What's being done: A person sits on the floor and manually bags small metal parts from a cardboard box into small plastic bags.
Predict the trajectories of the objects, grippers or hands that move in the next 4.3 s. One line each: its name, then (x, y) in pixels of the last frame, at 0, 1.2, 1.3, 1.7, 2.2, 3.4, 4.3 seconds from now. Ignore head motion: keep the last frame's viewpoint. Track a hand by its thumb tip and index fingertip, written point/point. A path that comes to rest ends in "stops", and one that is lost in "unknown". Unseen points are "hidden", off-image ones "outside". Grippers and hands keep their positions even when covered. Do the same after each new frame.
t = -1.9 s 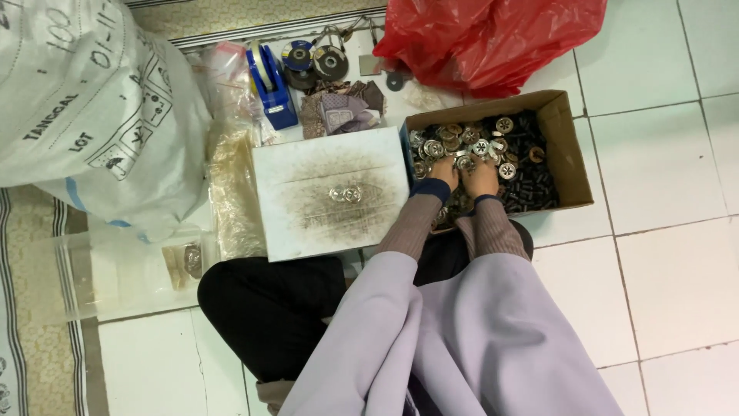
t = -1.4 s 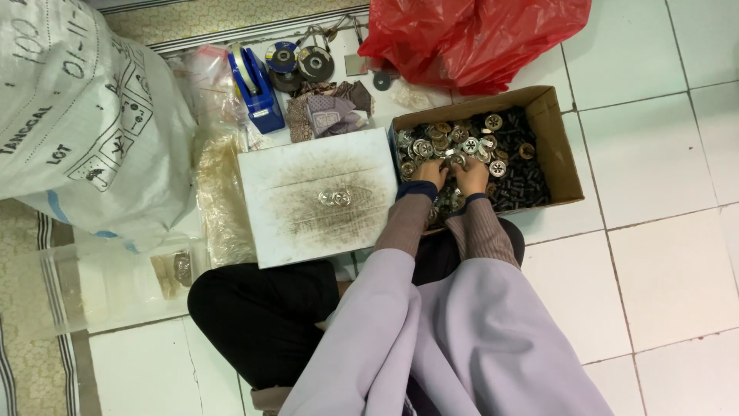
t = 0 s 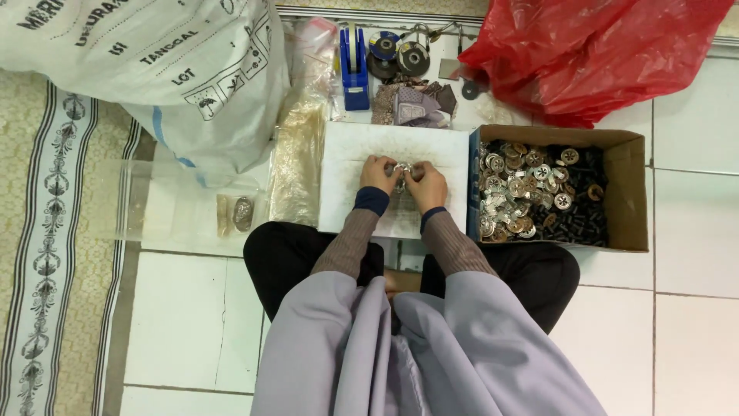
round silver metal disc: hidden hidden hidden hidden (446, 172) (396, 188) (396, 188)
left hand: (400, 170)/(393, 166) (500, 171)/(504, 172) (498, 168)/(501, 171) (489, 161)/(492, 171) (441, 173)/(437, 165) (502, 184)/(498, 175) (518, 174)/(513, 172)
right hand: (406, 175)/(416, 169) (490, 170)/(493, 162) (489, 171)/(489, 165) (490, 175)/(491, 170) (455, 172)/(459, 163) (528, 177)/(534, 172) (528, 177)/(531, 175)

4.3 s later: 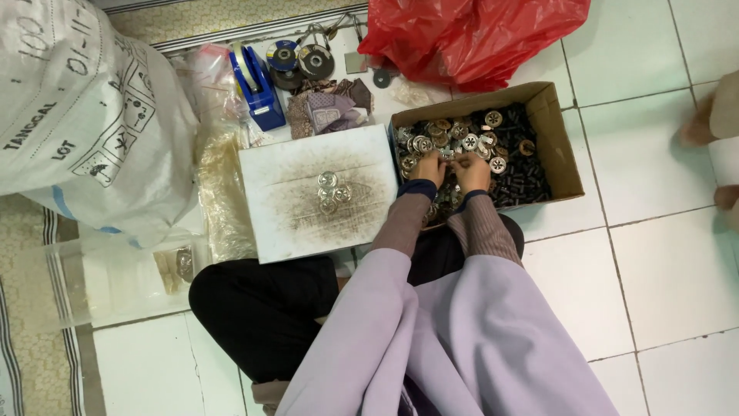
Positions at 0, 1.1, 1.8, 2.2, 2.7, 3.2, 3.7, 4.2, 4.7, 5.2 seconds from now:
round silver metal disc: (449, 159) (348, 181) stops
round silver metal disc: hidden hidden hidden hidden (448, 160) (377, 193) (347, 208) stops
left hand: (443, 164)/(439, 162) (337, 185)/(329, 183) (452, 170)/(450, 161) (438, 175)/(438, 164) (446, 161)/(442, 158) (367, 198)/(358, 193) (336, 218)/(330, 221) (385, 201)/(376, 197) (447, 172)/(444, 161) (442, 166)/(440, 158)
right hand: (454, 163)/(457, 161) (349, 188)/(352, 185) (456, 163)/(460, 160) (447, 173)/(459, 161) (448, 165)/(453, 159) (380, 196)/(380, 190) (345, 217)/(347, 213) (398, 181)/(399, 175) (458, 166)/(471, 158) (447, 165)/(452, 163)

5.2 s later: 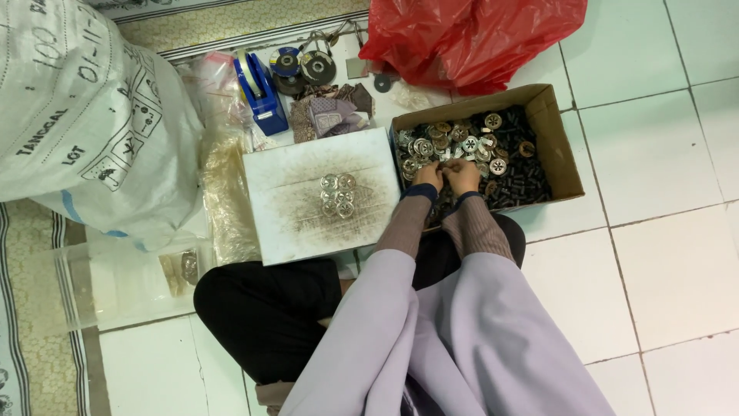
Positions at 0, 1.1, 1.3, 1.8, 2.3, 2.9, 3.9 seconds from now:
left hand: (439, 170)/(437, 163) (328, 228)/(321, 225) (326, 231)/(313, 224) (355, 210)/(342, 199) (438, 173)/(431, 164) (422, 175)/(423, 171) (354, 223)/(346, 214)
right hand: (444, 169)/(449, 167) (334, 232)/(338, 228) (329, 235)/(335, 228) (386, 190)/(388, 189) (444, 171)/(442, 167) (433, 177)/(434, 174) (363, 220)/(368, 209)

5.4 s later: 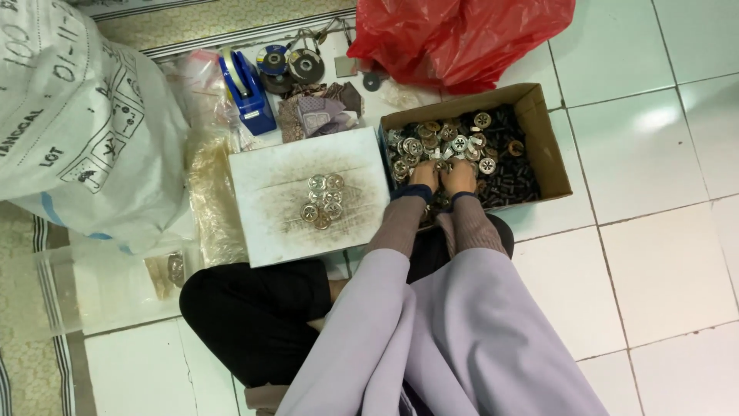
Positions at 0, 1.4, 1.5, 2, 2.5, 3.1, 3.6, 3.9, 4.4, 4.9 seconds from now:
left hand: (436, 169)/(437, 161) (297, 210)/(292, 209) (287, 208)/(284, 206) (306, 199)/(304, 196) (438, 173)/(433, 156) (415, 155)/(412, 147) (423, 149)/(420, 145) (429, 147)/(424, 150) (437, 148)/(434, 148) (436, 146)/(435, 144)
right hand: (444, 169)/(449, 162) (307, 210)/(310, 205) (300, 208)/(302, 204) (331, 188)/(335, 187) (454, 165)/(457, 161) (421, 152)/(418, 146) (430, 148)/(436, 143) (437, 151)/(442, 150) (440, 150)/(438, 145) (435, 153)/(438, 140)

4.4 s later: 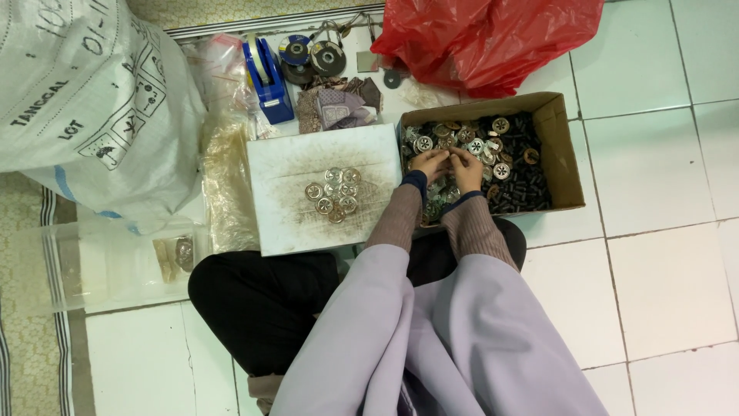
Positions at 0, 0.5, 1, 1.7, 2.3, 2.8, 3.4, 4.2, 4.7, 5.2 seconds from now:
round silver metal disc: (448, 151) (451, 152) (462, 150) (409, 199) (315, 190) (312, 191) (312, 191) (312, 191) hidden hidden
small clear plastic bag: hidden hidden hidden hidden hidden hidden hidden (204, 190) (208, 178) (241, 227)
left hand: (451, 152)/(447, 152) (450, 150)/(448, 148) (452, 146)/(450, 144) (403, 202)/(399, 194) (305, 192)/(301, 192) (293, 197)/(289, 196) (238, 215)/(228, 208) (200, 221)/(201, 219) (198, 226)/(199, 225) (224, 232)/(221, 212)
right hand: (454, 154)/(452, 149) (449, 157)/(453, 144) (478, 152)/(476, 141) (415, 199)/(418, 190) (318, 188)/(324, 187) (349, 171)/(349, 172) (322, 199)/(320, 196) (211, 223)/(217, 205) (207, 208)/(210, 205) (271, 252)/(276, 246)

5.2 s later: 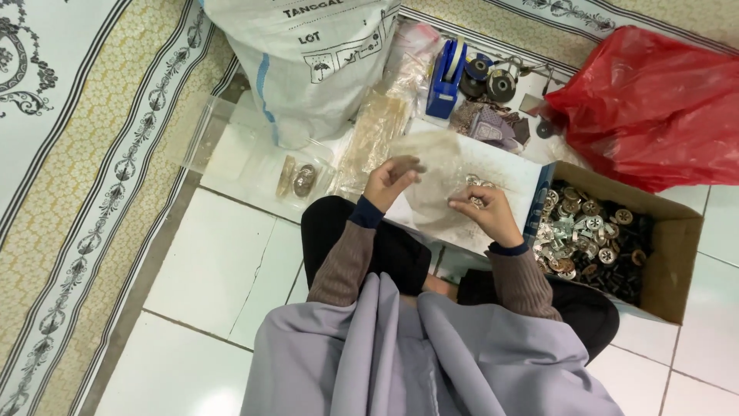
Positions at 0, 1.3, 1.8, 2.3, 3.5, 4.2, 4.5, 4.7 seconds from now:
small clear plastic bag: (433, 176) (465, 187) (464, 155) (452, 172) (461, 181) (475, 180) (477, 194) (473, 195)
left hand: (419, 172)/(418, 156) (454, 192)/(437, 161) (453, 186)/(444, 167) (431, 211)/(431, 204) (440, 167)/(436, 163) (460, 166)/(460, 161) (467, 174)/(467, 170) (463, 173)/(465, 169)
right hand: (448, 208)/(454, 205) (514, 185)/(509, 182) (489, 193)/(482, 189) (473, 199)/(477, 191) (465, 211)/(486, 201) (531, 181)/(536, 172) (483, 180)/(485, 174) (490, 180)/(485, 174)

